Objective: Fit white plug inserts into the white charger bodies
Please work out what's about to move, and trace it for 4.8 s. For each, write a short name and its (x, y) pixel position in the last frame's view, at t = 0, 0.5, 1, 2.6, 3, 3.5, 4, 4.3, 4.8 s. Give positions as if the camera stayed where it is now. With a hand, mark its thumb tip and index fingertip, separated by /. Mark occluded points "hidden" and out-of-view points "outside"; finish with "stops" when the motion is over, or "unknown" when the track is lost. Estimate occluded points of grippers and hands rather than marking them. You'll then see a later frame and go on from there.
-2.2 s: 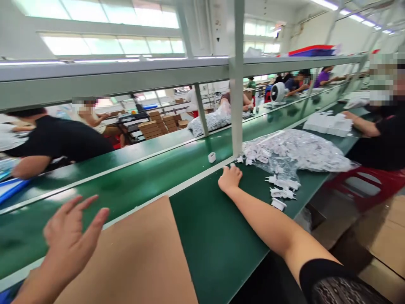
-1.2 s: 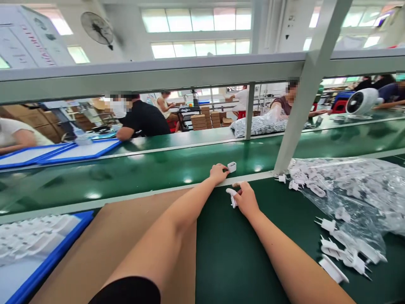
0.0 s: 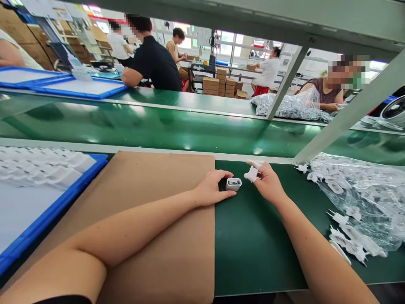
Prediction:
white charger body: (234, 184) (231, 184) (230, 185) (217, 182) outside (219, 197) (222, 195) (222, 196) (219, 197)
white plug insert: (251, 174) (235, 180) (233, 181) (221, 172) (86, 157) (222, 188) (225, 189) (225, 188) (223, 185)
left hand: (234, 192)/(234, 180) (235, 190)/(233, 183) (235, 189)/(232, 184) (222, 183)/(221, 173) (108, 172)/(104, 162) (224, 198)/(224, 192) (227, 199)/(223, 194) (228, 201)/(224, 193) (227, 202)/(225, 190)
right hand: (245, 175)/(247, 166) (240, 181)/(232, 175) (240, 181)/(229, 176) unknown

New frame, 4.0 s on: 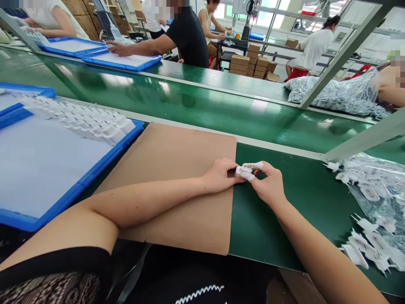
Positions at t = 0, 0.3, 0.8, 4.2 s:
left hand: (245, 181)/(241, 175) (245, 182)/(242, 175) (245, 183)/(244, 172) (222, 144)/(231, 121)
right hand: (247, 172)/(244, 168) (249, 173)/(246, 172) (245, 174)/(247, 160) (238, 186)/(241, 173)

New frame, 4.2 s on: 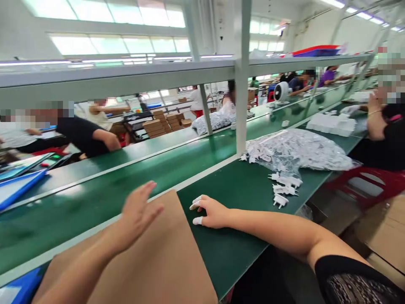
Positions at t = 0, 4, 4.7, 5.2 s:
clear plastic bag of plug inserts: (297, 152) hidden hidden (273, 153)
left hand: (153, 207)/(150, 183) (198, 207)/(195, 191) (193, 207)/(195, 196) (192, 207)/(194, 198)

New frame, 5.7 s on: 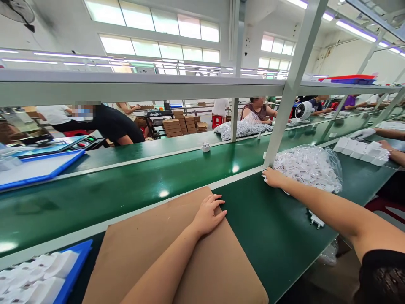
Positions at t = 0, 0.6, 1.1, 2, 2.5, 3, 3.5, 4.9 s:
white charger body: (266, 155) (266, 155) (266, 155) (266, 155) (247, 162) (226, 172) (206, 214) (209, 218)
white plug insert: (265, 176) (230, 190) (226, 194) (225, 197) (223, 205) (223, 202) (224, 198) (215, 210)
left hand: (224, 211)/(226, 203) (223, 210)/(225, 202) (217, 206)/(221, 200) (214, 185)/(217, 181) (242, 167)/(236, 158) (220, 173)/(218, 167) (215, 208)/(211, 201) (223, 219)/(218, 215)
right hand: (264, 180)/(264, 176) (229, 192)/(226, 187) (223, 194)/(223, 191) (220, 201)/(221, 194) (222, 209)/(218, 203) (221, 204)/(217, 199) (221, 201)/(218, 194) (218, 209)/(213, 208)

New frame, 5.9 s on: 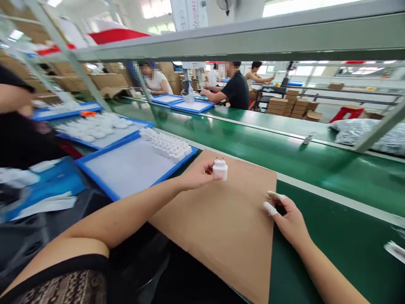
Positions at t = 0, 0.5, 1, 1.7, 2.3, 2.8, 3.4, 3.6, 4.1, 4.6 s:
white charger body: (220, 172) (144, 152) hidden hidden hidden hidden hidden hidden hidden hidden
white plug insert: (220, 164) (144, 148) hidden hidden hidden hidden hidden hidden hidden hidden
white plug insert: (396, 252) (396, 252) (396, 252) (396, 252) (396, 252) (362, 227) (332, 205) stops
left hand: (224, 177)/(223, 169) (149, 154)/(147, 154) unknown
right hand: (267, 203)/(268, 193) (265, 201)/(267, 193) (268, 197)/(269, 191) (270, 200)/(268, 192) (333, 206)/(355, 214) (338, 207)/(361, 217) (325, 205)/(323, 199) (323, 205)/(322, 198) (323, 206)/(321, 200) (325, 208)/(319, 200)

